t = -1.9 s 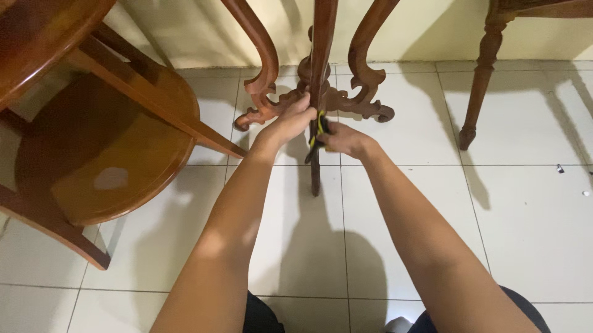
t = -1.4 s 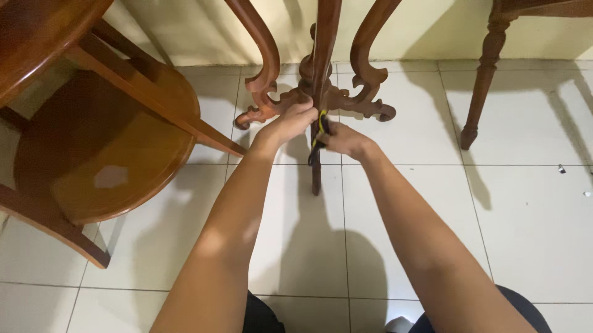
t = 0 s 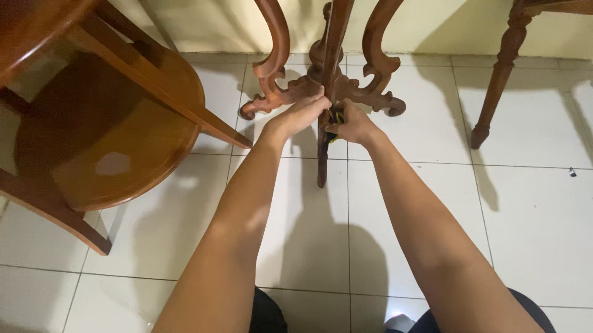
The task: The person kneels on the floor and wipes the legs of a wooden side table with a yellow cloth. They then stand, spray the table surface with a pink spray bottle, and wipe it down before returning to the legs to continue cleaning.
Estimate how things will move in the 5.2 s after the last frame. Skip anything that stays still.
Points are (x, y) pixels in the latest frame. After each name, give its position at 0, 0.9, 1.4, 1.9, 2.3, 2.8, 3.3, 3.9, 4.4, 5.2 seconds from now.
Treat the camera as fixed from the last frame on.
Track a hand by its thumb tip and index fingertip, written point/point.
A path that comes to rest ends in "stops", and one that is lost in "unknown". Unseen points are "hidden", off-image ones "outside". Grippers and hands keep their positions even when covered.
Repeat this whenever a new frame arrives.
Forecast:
yellow and black cloth: (335, 124) (328, 104) (315, 84) (321, 90) (323, 114) (325, 116) (337, 120) (333, 124) (332, 128) outside
left hand: (326, 104)/(329, 94) (324, 97)/(322, 92) (319, 89)/(308, 76) (322, 96)/(319, 86) (320, 118)/(317, 116) (323, 123)/(321, 119) (336, 115)/(330, 109) (327, 105)/(333, 109) (327, 105)/(331, 110) outside
right hand: (328, 131)/(338, 113) (333, 97)/(329, 93) (334, 109)/(328, 93) (327, 107)/(325, 91) (331, 112)/(331, 85) (328, 110)/(332, 87) (346, 119)/(340, 109) (326, 104)/(319, 112) (330, 109)/(324, 119) outside

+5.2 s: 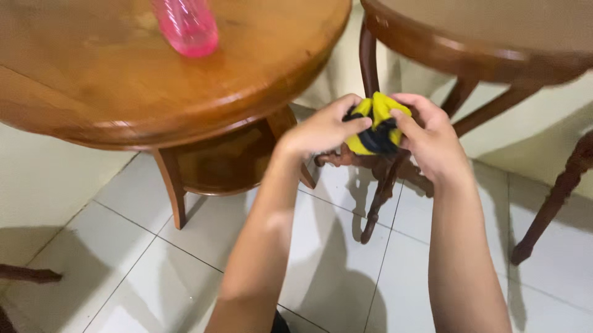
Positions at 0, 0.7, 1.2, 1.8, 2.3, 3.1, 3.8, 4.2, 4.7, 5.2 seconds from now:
yellow and black cloth: (375, 126) (317, 97) outside outside outside (264, 89) (236, 134) (199, 96) (172, 23) (171, 35)
pink spray bottle: (186, 22) (186, 22) (186, 22) (186, 22) (186, 22) (186, 22) (256, 40) outside outside outside
left hand: (373, 121)/(372, 112) (312, 63)/(310, 88) outside/(298, 0) outside outside (277, 93)/(208, 74) (200, 118)/(213, 148) (155, 81)/(175, 91) (161, 11)/(167, 23) (158, 41)/(164, 44)
right hand: (397, 113)/(391, 101) (336, 87)/(336, 42) outside outside outside (285, 73)/(272, 70) (263, 90)/(242, 81) outside/(243, 4) outside outside

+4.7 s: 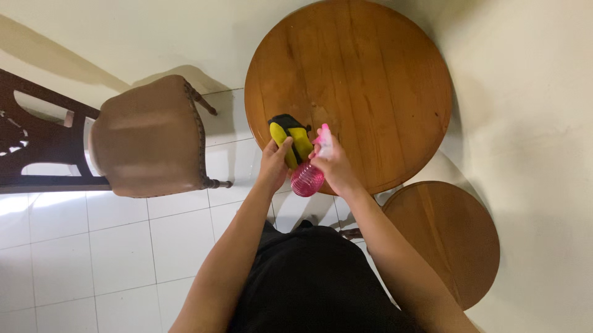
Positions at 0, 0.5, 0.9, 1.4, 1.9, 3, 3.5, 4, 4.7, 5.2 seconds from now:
yellow and black cloth: (291, 139) (291, 137) (292, 141) (285, 139) (276, 145) (257, 177) (236, 174) (234, 167) (245, 173) (294, 141)
pink spray bottle: (312, 168) (319, 163) (315, 159) (333, 154) (317, 158) (327, 150) stops
left hand: (289, 138)/(293, 133) (284, 141)/(289, 135) (273, 140)/(283, 138) (251, 137)/(257, 132) (271, 148)/(278, 140) (243, 161)/(252, 164) (202, 167)/(210, 156) (210, 169)/(194, 147) (213, 162)/(213, 151) (285, 139)/(260, 113)
right hand: (313, 158)/(317, 130) (317, 140)/(322, 131) (314, 140)/(322, 128) (337, 135)/(344, 124) (317, 151)/(327, 140) (269, 177)/(263, 170) (238, 159)/(236, 152) (233, 152)/(234, 141) (262, 155)/(264, 146) (306, 140)/(309, 104)

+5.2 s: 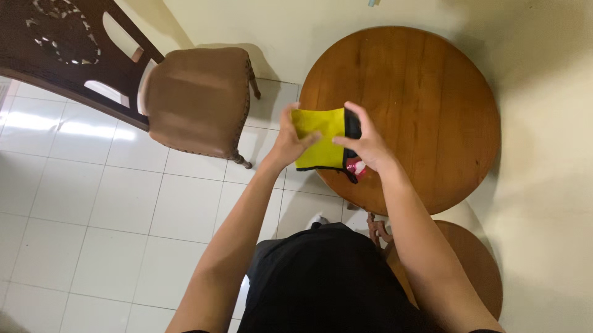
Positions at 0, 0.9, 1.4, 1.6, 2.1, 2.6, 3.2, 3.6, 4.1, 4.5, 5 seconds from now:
yellow and black cloth: (323, 139) (327, 137) (319, 148) (323, 150) (314, 133) (314, 124) (303, 124) (309, 119) (307, 122) (306, 124) (312, 125)
pink spray bottle: (357, 166) (357, 166) (357, 166) (349, 140) (359, 132) (340, 127) (349, 132) (349, 138) (348, 142) (345, 146) (350, 144)
left hand: (315, 134)/(297, 107) (327, 132)/(327, 130) (319, 144)/(319, 141) (322, 148)/(316, 143) (315, 132)/(314, 128) (318, 128)/(318, 121) (309, 130)/(298, 120) (305, 125)/(305, 113) (304, 127)/(304, 116) (303, 128)/(303, 117) (308, 128)/(309, 117)
right hand: (336, 140)/(344, 109) (332, 155)/(335, 139) (332, 156)/(350, 134) (338, 154)/(342, 139) (359, 128)/(356, 123) (323, 127)/(321, 116) (327, 132)/(326, 125) (321, 132)/(328, 137) (322, 136)/(330, 139) (320, 138)/(328, 144) (330, 137)/(335, 137)

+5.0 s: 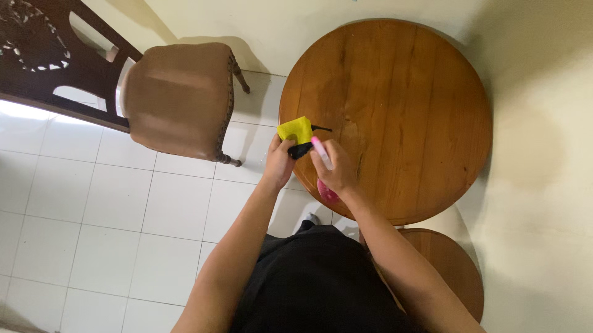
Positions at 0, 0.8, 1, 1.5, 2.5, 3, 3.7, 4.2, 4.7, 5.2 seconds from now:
yellow and black cloth: (296, 136) (311, 157) (310, 164) (280, 200) outside (361, 327) (375, 279) (372, 277) (365, 275) (369, 286)
pink spray bottle: (325, 174) (340, 165) (335, 167) (335, 167) (335, 167) (335, 167) hidden hidden hidden hidden
left hand: (292, 140)/(293, 127) (306, 156)/(309, 148) (302, 163)/(308, 154) (271, 194)/(282, 187) outside/(335, 312) (348, 301)/(356, 286) (373, 279)/(384, 267) (378, 277)/(390, 259) (372, 282)/(381, 264) (373, 286)/(388, 271)
right hand: (314, 153)/(319, 152) (345, 166)/(351, 157) (343, 171)/(357, 160) (314, 217)/(305, 204) outside outside/(367, 329) (377, 281)/(388, 281) (372, 281)/(378, 278) (369, 278)/(372, 275) (370, 287)/(375, 287)

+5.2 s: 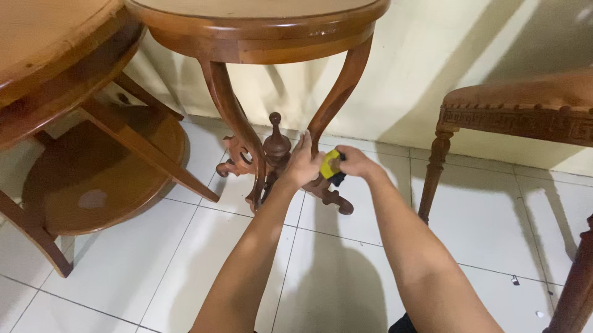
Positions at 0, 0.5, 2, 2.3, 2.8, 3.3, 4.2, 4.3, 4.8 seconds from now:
yellow and black cloth: (332, 166) (350, 107) (343, 87) (346, 91) (352, 89) (347, 78) (351, 92) (343, 103) (349, 95)
left hand: (324, 152)/(304, 129) (339, 118)/(325, 94) (334, 109)/(326, 94) (334, 108)/(322, 96) (334, 109)/(330, 95) (328, 98)/(322, 89) (331, 102)/(325, 93) (328, 101)/(323, 93) (323, 101)/(325, 96)
right hand: (331, 163)/(334, 159) (349, 104)/(359, 104) (327, 111)/(340, 81) (344, 97)/(368, 69) (351, 88)/(358, 73) (333, 89)/(340, 58) (348, 86)/(360, 71) (336, 104)/(343, 91) (347, 89)/(349, 78)

